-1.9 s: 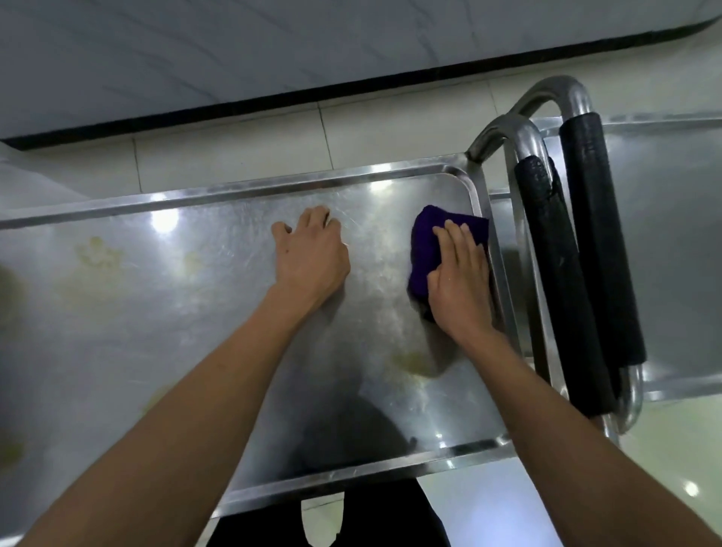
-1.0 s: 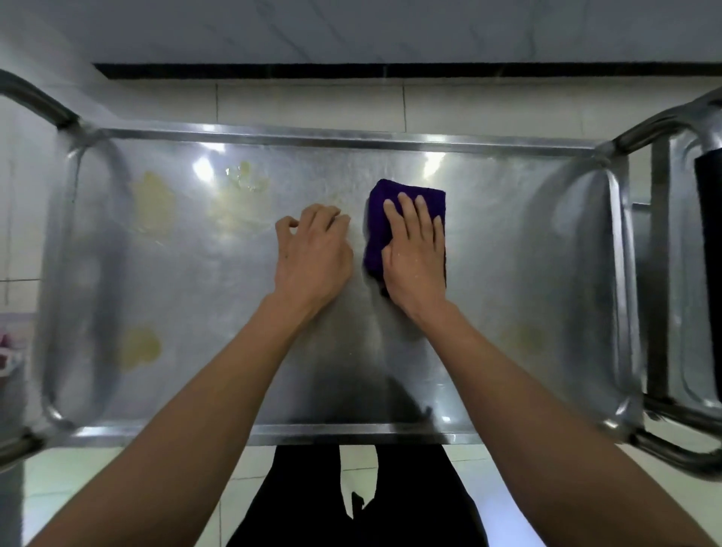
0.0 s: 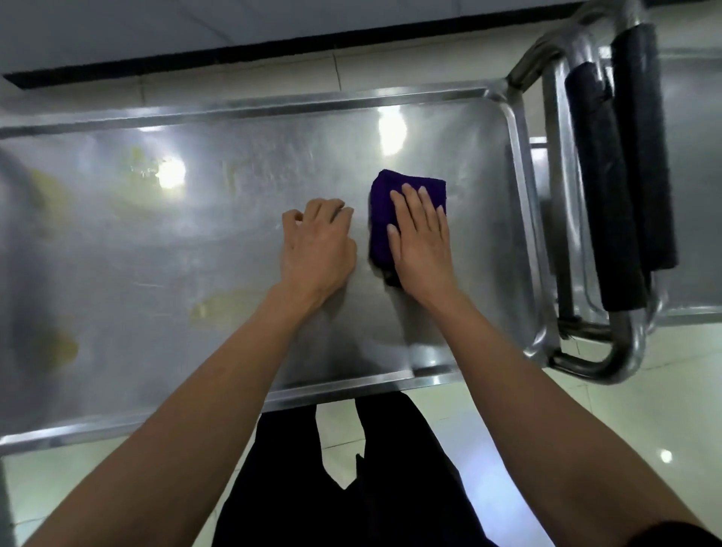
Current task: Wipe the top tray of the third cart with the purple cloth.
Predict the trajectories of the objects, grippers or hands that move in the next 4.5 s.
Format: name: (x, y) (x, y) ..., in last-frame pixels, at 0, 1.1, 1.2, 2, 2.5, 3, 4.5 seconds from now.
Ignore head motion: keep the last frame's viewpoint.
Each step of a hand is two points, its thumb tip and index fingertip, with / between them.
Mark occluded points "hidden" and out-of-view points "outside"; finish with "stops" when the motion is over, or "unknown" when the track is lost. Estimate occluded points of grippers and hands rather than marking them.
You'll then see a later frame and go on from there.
purple cloth: (407, 223) (470, 268) (448, 269) (246, 285) (345, 310) (502, 304) (287, 350)
left hand: (340, 236)/(343, 216) (362, 252)/(364, 234) (341, 267)/(346, 246) (191, 308)/(189, 297) (288, 322)/(288, 310) (398, 344)/(388, 321) (183, 397)/(185, 369)
right hand: (397, 225)/(402, 193) (460, 271)/(468, 238) (436, 272)/(443, 239) (233, 293)/(224, 259) (331, 318)/(330, 283) (491, 305)/(494, 271) (270, 360)/(277, 320)

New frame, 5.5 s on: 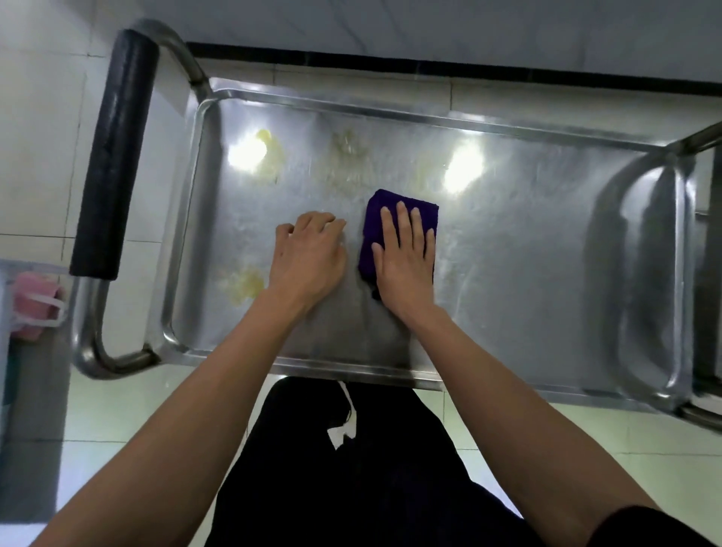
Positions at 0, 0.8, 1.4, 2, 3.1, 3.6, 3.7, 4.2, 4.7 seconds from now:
purple cloth: (398, 239) (419, 150) (297, 133) (241, 137) (409, 216) (299, 207) (279, 201) (220, 203) (320, 237)
left hand: (334, 243)/(336, 224) (298, 175)/(300, 155) (236, 185)/(227, 161) (212, 199)/(198, 164) (324, 242)/(317, 212) (224, 262)/(210, 233) (216, 262)/(201, 236) (198, 255)/(188, 236) (280, 261)/(277, 234)
right hand: (383, 244)/(393, 211) (403, 150)/(412, 121) (278, 139)/(280, 105) (226, 141)/(218, 108) (396, 222)/(398, 188) (285, 213)/(280, 180) (264, 208)/(256, 175) (211, 208)/(192, 178) (311, 242)/(300, 209)

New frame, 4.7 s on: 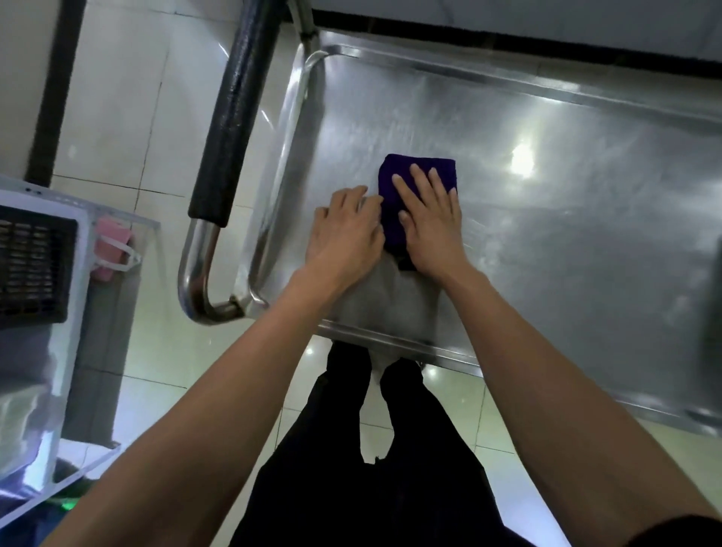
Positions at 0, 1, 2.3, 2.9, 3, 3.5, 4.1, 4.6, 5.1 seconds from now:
purple cloth: (417, 206) (427, 245) (386, 266) (518, 319) (513, 319) (378, 284) (284, 256) (332, 295) (486, 333)
left hand: (375, 226)/(374, 198) (336, 256)/(328, 226) (330, 277)/(329, 256) (423, 322)/(424, 296) (406, 323)/(407, 298) (296, 304)/(284, 261) (258, 302)/(233, 243) (291, 307)/(281, 264) (421, 348)/(415, 324)
right hand: (407, 210)/(401, 174) (412, 248)/(409, 213) (375, 268)/(367, 233) (505, 320)/(508, 284) (498, 323)/(508, 288) (361, 293)/(362, 254) (279, 262)/(261, 226) (328, 300)/(310, 269) (482, 338)/(474, 303)

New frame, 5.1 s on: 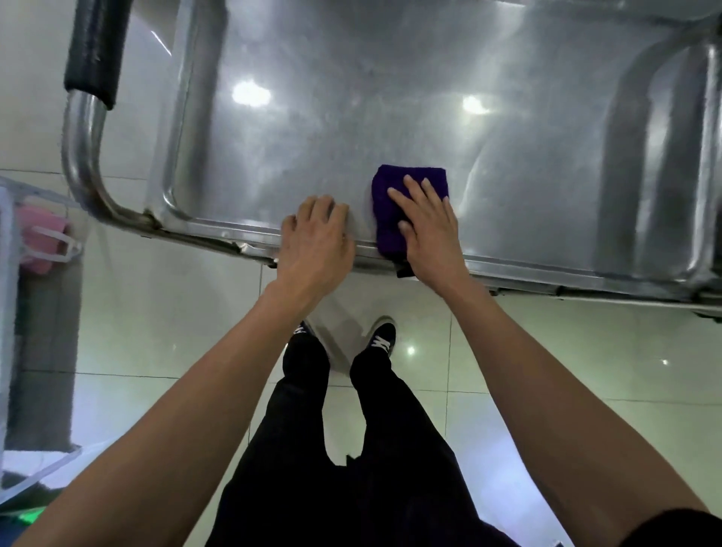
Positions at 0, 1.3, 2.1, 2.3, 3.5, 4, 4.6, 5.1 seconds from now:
purple cloth: (411, 215) (569, 254) (666, 251) (669, 250) (660, 50) (626, 207) (614, 229) (624, 101)
left hand: (347, 232)/(340, 214) (474, 255)/(479, 226) (606, 199)/(616, 176) (634, 152)/(633, 136) (572, 161)/(594, 97) (578, 155)/(571, 108) (560, 145)/(562, 111) (553, 141)/(555, 105)
right hand: (407, 222)/(396, 188) (545, 262)/(563, 228) (647, 260)/(665, 228) (645, 256)/(669, 224) (639, 55)/(651, 20) (604, 213)/(616, 180) (596, 224)/(611, 197) (602, 97)/(621, 68)

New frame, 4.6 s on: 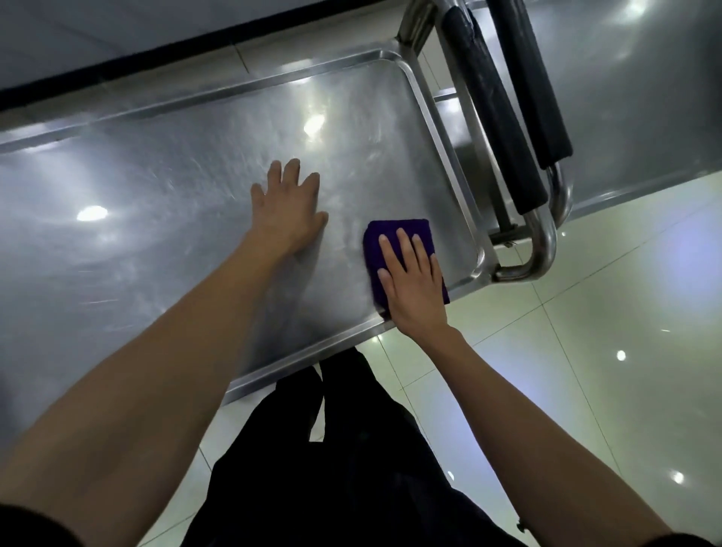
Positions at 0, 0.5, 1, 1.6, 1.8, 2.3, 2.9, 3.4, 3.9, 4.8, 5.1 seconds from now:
purple cloth: (404, 265) (357, 150) (304, 78) (336, 202) (353, 254) (361, 303) (305, 184) (233, 93) (259, 172) (303, 319) (268, 265)
left hand: (324, 214)/(312, 181) (318, 211)/(303, 177) (308, 203)/(295, 174) (296, 251)/(280, 209) (299, 259)/(281, 210) (295, 264)/(274, 207) (265, 257)/(245, 214) (265, 252)/(239, 210) (241, 273)/(224, 235) (220, 274)/(208, 232) (201, 264)/(184, 235)
right hand: (387, 268)/(389, 237) (337, 155)/(339, 122) (282, 89)/(279, 51) (318, 214)/(316, 177) (334, 267)/(335, 231) (342, 313)/(347, 277) (286, 196)/(282, 160) (209, 102)/(201, 65) (237, 186)/(233, 146) (283, 333)/(286, 293) (245, 280)/(246, 239)

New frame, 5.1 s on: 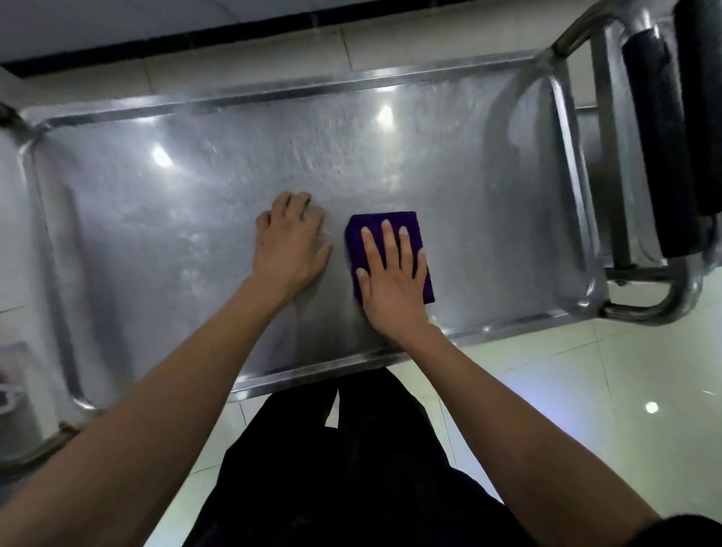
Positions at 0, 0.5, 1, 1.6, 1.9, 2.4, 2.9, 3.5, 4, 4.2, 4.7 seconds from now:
purple cloth: (389, 258) (330, 103) (330, 156) (352, 330) (350, 340) (307, 221) (263, 112) (296, 263) (299, 355) (290, 329) (242, 178)
left hand: (329, 246)/(316, 215) (327, 243)/(318, 208) (295, 251)/(293, 223) (276, 300)/(280, 259) (272, 289)/(272, 255) (250, 267)/(251, 249) (245, 266)/(248, 237) (227, 294)/(229, 259) (214, 310)/(222, 275) (197, 290)/(201, 263) (191, 280)/(199, 256)
right hand: (365, 269)/(373, 230) (309, 117)/(307, 75) (306, 168)/(308, 130) (331, 340)/(340, 301) (330, 351)/(336, 313) (283, 231)/(286, 193) (236, 120)/(237, 78) (272, 272)/(278, 232) (276, 363)/(286, 323) (267, 337)/(272, 297) (214, 186)/(217, 145)

